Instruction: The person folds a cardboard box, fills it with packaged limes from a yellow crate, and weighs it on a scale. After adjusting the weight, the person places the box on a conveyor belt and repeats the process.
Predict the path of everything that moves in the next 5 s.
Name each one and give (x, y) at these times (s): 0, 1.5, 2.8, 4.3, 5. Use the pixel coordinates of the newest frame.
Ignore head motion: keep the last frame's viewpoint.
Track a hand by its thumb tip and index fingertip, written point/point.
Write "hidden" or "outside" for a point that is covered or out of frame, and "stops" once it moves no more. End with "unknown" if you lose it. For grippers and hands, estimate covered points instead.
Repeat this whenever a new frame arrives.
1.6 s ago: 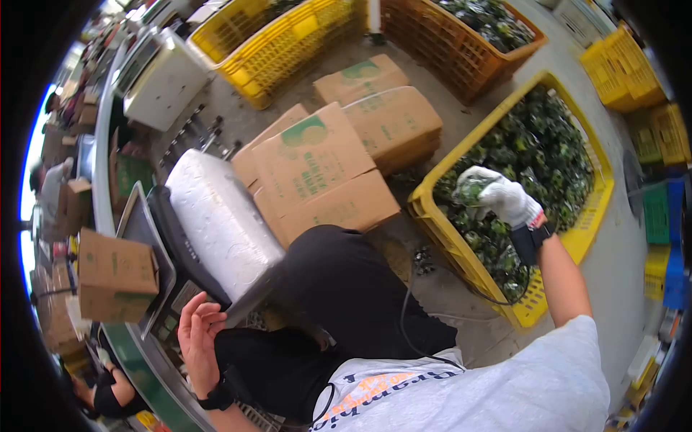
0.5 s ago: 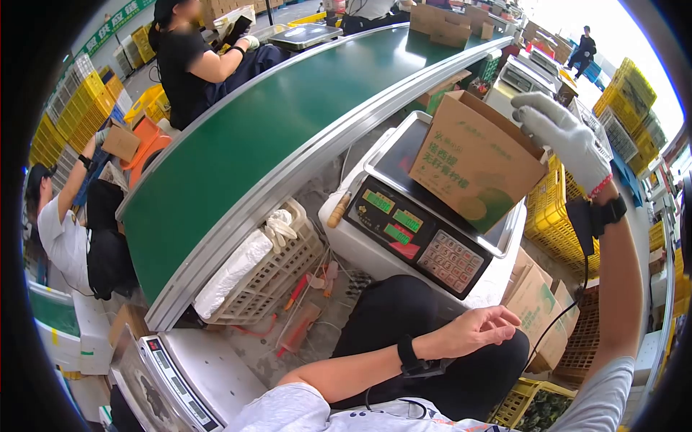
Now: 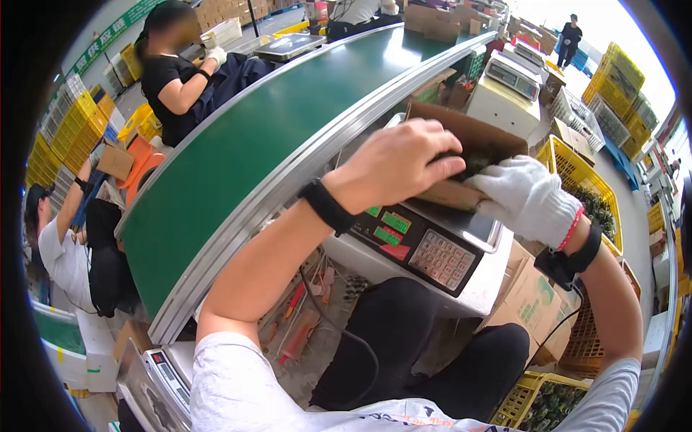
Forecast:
brown cardboard box with green print: (467, 157) (451, 165) (459, 164) stops
plastic-wrapped green lime: hidden hidden (614, 251) (535, 403) hidden
left hand: (460, 159)/(452, 138) (493, 121)/(462, 104) (485, 135)/(476, 98) (493, 323)/(484, 331) (484, 292)/(484, 296)
right hand: (486, 205)/(481, 184) (456, 146)/(452, 143) (631, 247)/(613, 241) (535, 407)/(542, 401) (514, 404)/(526, 396)

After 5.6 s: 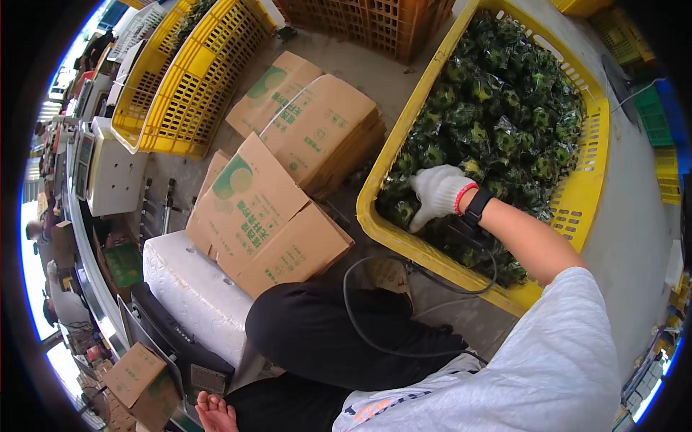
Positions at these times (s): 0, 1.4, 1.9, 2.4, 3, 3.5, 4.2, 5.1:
right hand: (419, 228)/(431, 194) (461, 161)/(451, 158) (444, 210)/(436, 205) (423, 226)/(423, 218) (431, 236)/(421, 205) (439, 161)/(449, 141) (420, 166)/(436, 138) (445, 239)/(440, 205)

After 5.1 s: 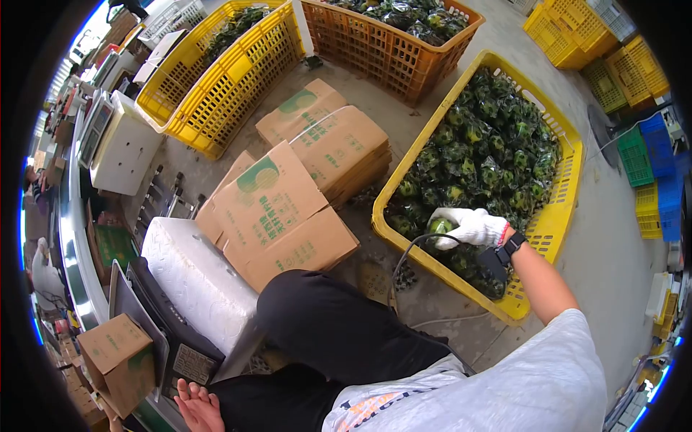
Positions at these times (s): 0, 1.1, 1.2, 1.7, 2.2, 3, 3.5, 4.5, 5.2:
plastic-wrapped green lime: (441, 228) hidden hidden hidden hidden hidden hidden (109, 427) hidden
plastic-wrapped green lime: hidden hidden hidden hidden hidden hidden (104, 400) outside (195, 389)
left hand: (175, 396)/(179, 377) (182, 420)/(186, 408) (183, 428)/(187, 415) outside outside outside outside outside (203, 426)/(228, 411)

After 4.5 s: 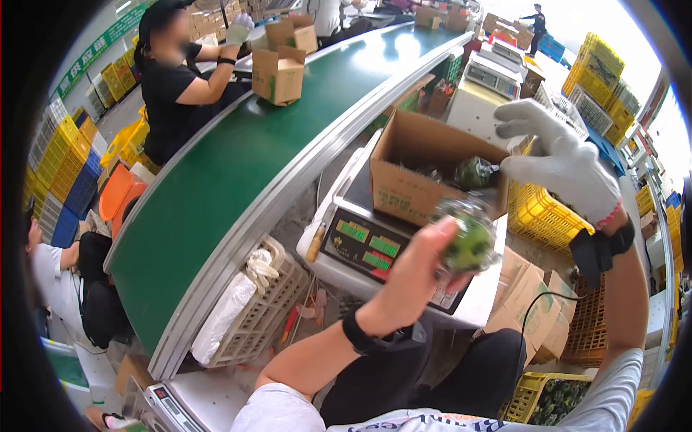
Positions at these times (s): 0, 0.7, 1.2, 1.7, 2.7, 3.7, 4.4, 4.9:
brown cardboard box with green print: (435, 171) (435, 171) (435, 171) (435, 171) (436, 178) (371, 150) (197, 156) (197, 162)
brown cardboard box with green print: (521, 305) (521, 305) (521, 305) (521, 305) (521, 305) (521, 305) (520, 304) (547, 297)
plastic-wrapped green lime: (465, 239) (547, 342) hidden hidden hidden hidden hidden hidden
left hand: (447, 222)/(477, 239) (516, 353)/(510, 364) (514, 346)/(509, 359) (467, 346)/(470, 325) (407, 148)/(407, 144) (305, 146)/(332, 151) (197, 159)/(174, 188) (283, 183)/(267, 164)
right hand: (519, 166)/(508, 125) (544, 341)/(546, 326) (584, 396)/(586, 393) (576, 329)/(574, 320) (482, 174)/(493, 157) (523, 209)/(516, 195) (534, 320)/(554, 304) (556, 306)/(583, 300)

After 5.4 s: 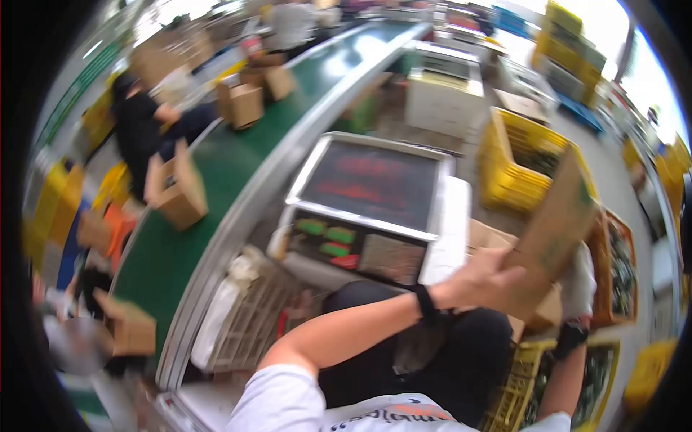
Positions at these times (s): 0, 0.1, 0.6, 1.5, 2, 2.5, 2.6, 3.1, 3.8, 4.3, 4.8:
brown cardboard box with green print: (546, 238) (550, 238) (550, 293) (555, 274) (547, 273) (551, 280) (551, 284) (553, 279) (560, 282) (548, 289) (546, 290)
left hand: (523, 270)/(524, 252) (523, 270)/(523, 256) (527, 274)/(522, 280) (543, 250)/(545, 241) (550, 255)/(547, 241) (549, 256)/(549, 245) (548, 260)/(548, 251) (550, 276)/(556, 258) (530, 253)/(550, 228) (535, 276)/(542, 256) (510, 278)/(535, 247)
right hand: (582, 250)/(580, 236) (593, 249)/(596, 238) (574, 259)/(580, 251) (561, 270)/(575, 257) (547, 258)/(554, 257) (552, 268)/(559, 263) (556, 273)/(563, 265) (564, 277)/(574, 259) (557, 304)/(562, 299) (545, 277)/(551, 269) (552, 293)/(570, 274)

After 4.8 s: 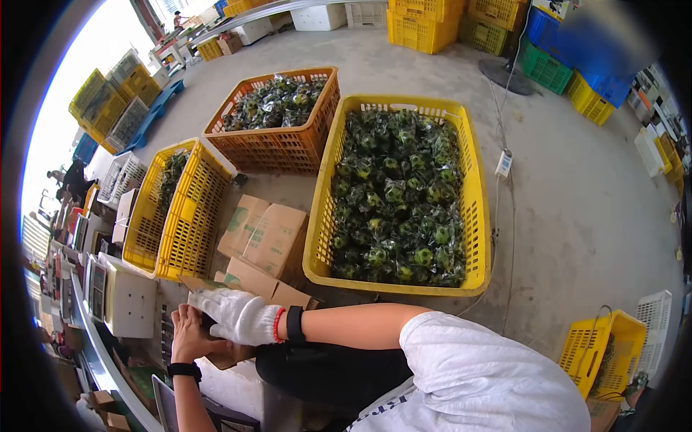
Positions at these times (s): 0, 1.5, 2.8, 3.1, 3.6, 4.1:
brown cardboard box with green print: (220, 327) (228, 315) (229, 312) (222, 308) (248, 301) (295, 276)
left hand: (225, 347)/(196, 311) (233, 318)/(201, 278) (222, 299)/(189, 280) (199, 311)/(165, 284) (193, 333)/(212, 306) (249, 302)/(263, 283)
right hand: (216, 332)/(196, 300) (258, 342)/(226, 310) (241, 293)/(259, 294) (244, 281)/(243, 281) (294, 291)/(294, 268) (378, 227)/(372, 218)

